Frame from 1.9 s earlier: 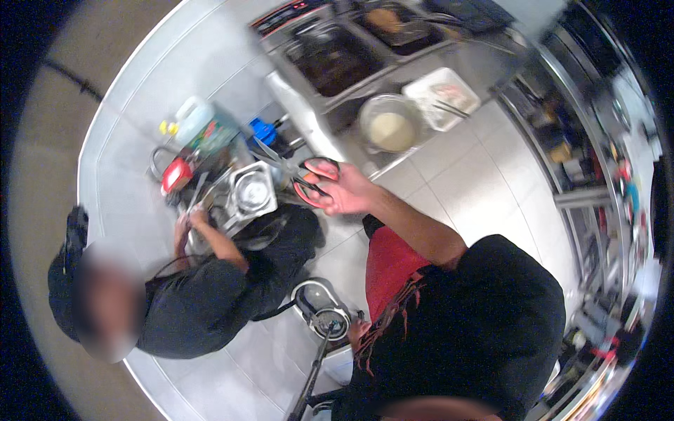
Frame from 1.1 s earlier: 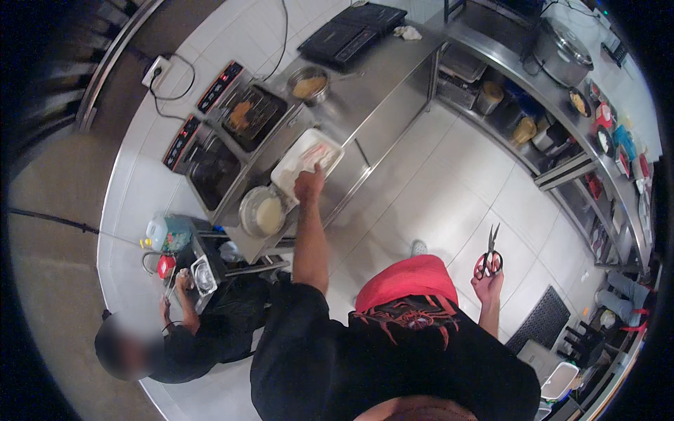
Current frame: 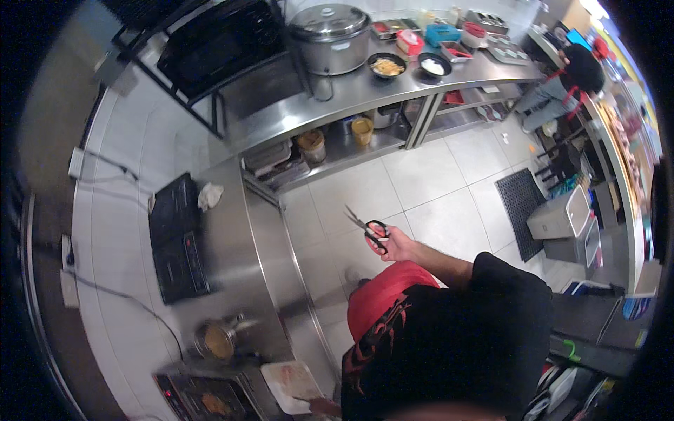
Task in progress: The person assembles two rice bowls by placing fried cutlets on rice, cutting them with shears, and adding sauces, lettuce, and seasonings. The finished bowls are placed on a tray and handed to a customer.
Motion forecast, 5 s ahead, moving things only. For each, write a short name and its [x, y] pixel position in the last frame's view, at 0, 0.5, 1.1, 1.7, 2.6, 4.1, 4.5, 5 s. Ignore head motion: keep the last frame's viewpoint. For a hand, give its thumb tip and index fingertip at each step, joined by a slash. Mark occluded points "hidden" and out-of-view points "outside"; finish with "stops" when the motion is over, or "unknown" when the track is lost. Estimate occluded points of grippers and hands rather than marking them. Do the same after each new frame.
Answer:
black and red kitchen shears: [368, 228] [390, 161] [506, 122] [513, 141] [513, 88] [508, 95] [485, 149] [420, 258]
small steel tongs: [303, 400] hidden hidden hidden hidden hidden hidden [313, 386]
bunch of thin metal tongs: hidden hidden hidden hidden [399, 4] [466, 119] [516, 280] [480, 371]
left hand: [296, 370]/[289, 371] [280, 294]/[269, 293] [431, 36]/[425, 30] [405, 8]/[396, 11] [408, 10]/[396, 8] [476, 117]/[470, 120] [523, 264]/[516, 268] [479, 360]/[483, 357]
right hand: [377, 224]/[378, 239] [401, 158]/[393, 170] [511, 124]/[505, 127] [518, 141]/[510, 141] [519, 89]/[512, 90] [510, 91]/[510, 99] [484, 144]/[486, 154] [418, 251]/[424, 256]

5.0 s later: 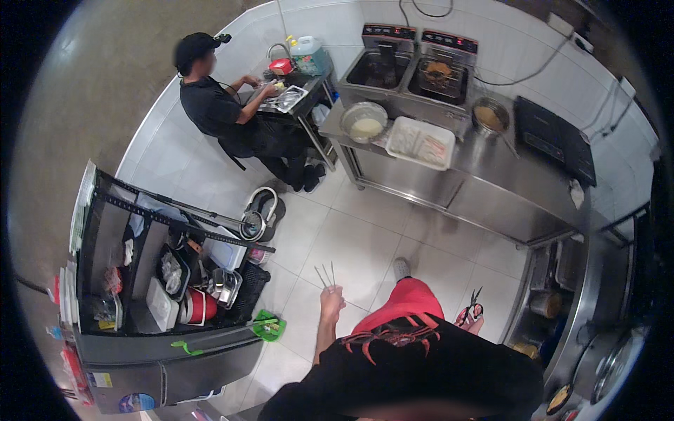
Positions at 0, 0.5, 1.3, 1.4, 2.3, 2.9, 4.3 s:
black and red kitchen shears: [472, 307] [442, 225] [336, 174] [345, 194] [367, 390] outside outside
bunch of thin metal tongs: [326, 278] [290, 85] [277, 68] hidden hidden hidden hidden
left hand: [340, 287]/[339, 292] [297, 89]/[298, 94] [282, 64]/[286, 66] [288, 55]/[292, 59] [474, 319]/[475, 307] unknown
right hand: [480, 309]/[469, 312] [449, 225]/[438, 226] [344, 170]/[348, 171] [351, 195]/[353, 195] [360, 393]/[364, 384] outside outside

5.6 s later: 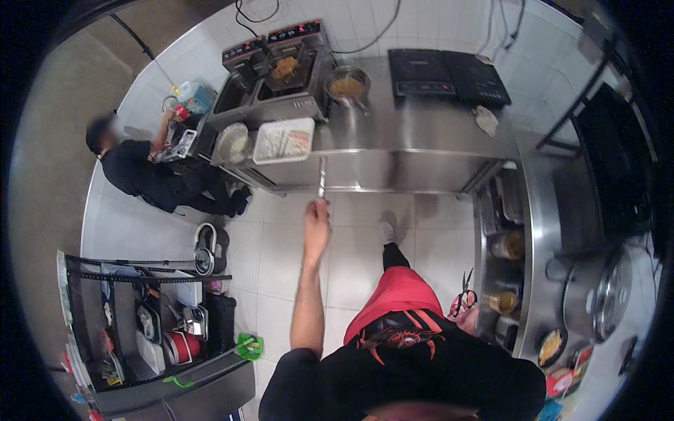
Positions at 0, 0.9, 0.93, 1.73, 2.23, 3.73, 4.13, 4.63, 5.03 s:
black and red kitchen shears: [464, 294] [460, 189] [462, 186] outside outside [277, 32] [291, 12] [521, 145] [551, 382]
breaded fried cutlet: [285, 66] [285, 66] [285, 66] [282, 60] [284, 58] [284, 58] [294, 20] [495, 95] [568, 339]
small steel serving tongs: [322, 181] [281, 48] [281, 49] [277, 44] [277, 43] [233, 44] [222, 47] [427, 127] [537, 326]
left hand: [320, 197]/[325, 203] [280, 55]/[276, 56] [279, 57]/[276, 57] [271, 50]/[268, 50] [271, 49]/[268, 48] [226, 47]/[224, 53] [216, 50]/[223, 57] [411, 125]/[410, 142] [527, 321]/[512, 322]
right hand: [474, 298]/[462, 302] [469, 185]/[462, 187] [468, 184]/[462, 186] outside outside [285, 34]/[285, 28] [288, 17]/[301, 10] [507, 164]/[531, 167] [540, 383]/[541, 391]

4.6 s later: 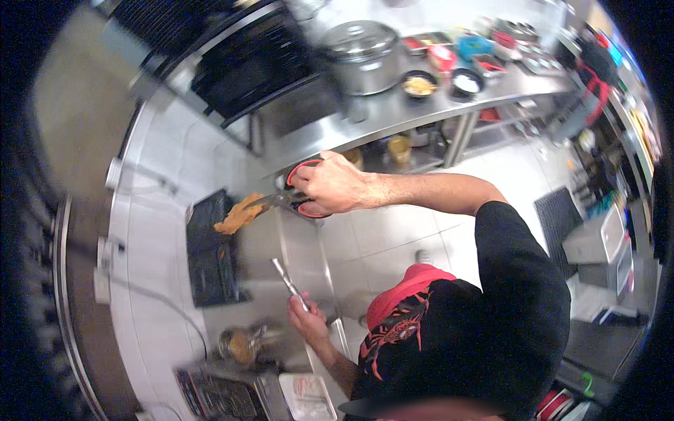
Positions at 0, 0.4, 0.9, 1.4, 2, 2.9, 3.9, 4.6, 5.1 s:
black and red kitchen shears: [286, 197] [470, 76] [489, 52] [490, 50] [508, 64] [499, 61] stops
breaded fried cutlet: [240, 214] [442, 63] [473, 47] [478, 44] [482, 58] stops
small steel serving tongs: [289, 283] [431, 117] [474, 61] [478, 59] [485, 65] [482, 64] stops
left hand: [290, 298]/[306, 296] [431, 132]/[436, 145] [476, 64]/[480, 74] [480, 61]/[487, 69] [489, 69]/[494, 73] [486, 68]/[489, 73] stops
right hand: [308, 210]/[303, 183] [475, 87]/[480, 81] [494, 59]/[495, 58] [498, 54]/[497, 52] [511, 63]/[513, 72] [502, 64]/[503, 66] [499, 56]/[501, 65] stops

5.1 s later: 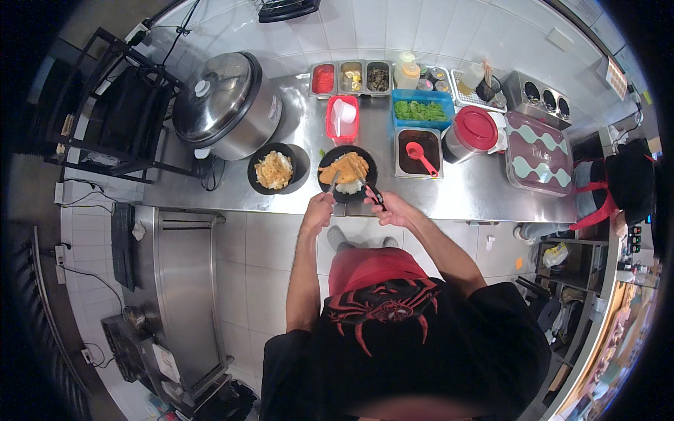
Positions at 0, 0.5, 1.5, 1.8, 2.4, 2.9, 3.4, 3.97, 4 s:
black and red kitchen shears: [368, 187] [365, 182] [366, 190] [358, 179] [367, 192] [359, 185] [355, 180] [365, 192] [365, 192]
right hand: [370, 186]/[368, 203] [364, 181]/[364, 196] [365, 187]/[364, 204] [357, 177]/[359, 194] [373, 186]/[366, 209] [362, 184]/[360, 203] [354, 177]/[353, 196] [371, 192]/[367, 214] [373, 191]/[368, 214]

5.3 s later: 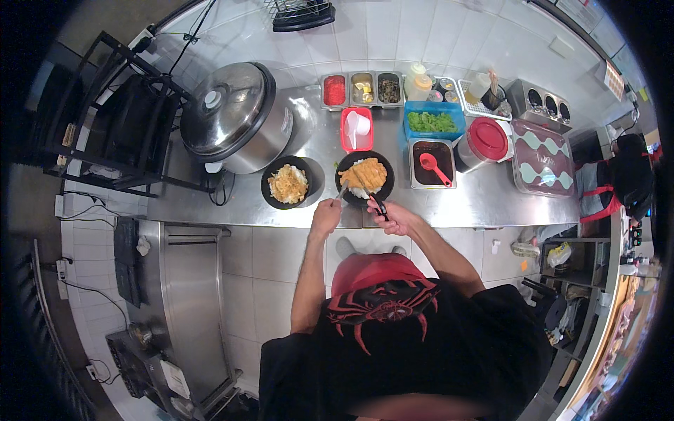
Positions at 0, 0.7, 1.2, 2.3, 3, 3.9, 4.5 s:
black and red kitchen shears: [371, 196] [374, 200] [363, 190] [368, 211] [377, 211] [337, 330] [243, 398]
breaded fried cutlet: [363, 175] [362, 174] [364, 172] [364, 175] [380, 180] hidden hidden
small steel serving tongs: [342, 192] [339, 191] [341, 191] [337, 195] [348, 198] [330, 408] outside
left hand: [338, 199]/[339, 212] [333, 198]/[335, 212] [336, 197]/[338, 210] [333, 201]/[335, 215] [343, 202]/[344, 215] [327, 409]/[335, 406] outside
right hand: [370, 198]/[371, 213] [378, 197]/[375, 217] [367, 184]/[366, 207] [370, 205]/[367, 226] [377, 209]/[375, 222] [327, 327]/[327, 334] [246, 397]/[249, 397]

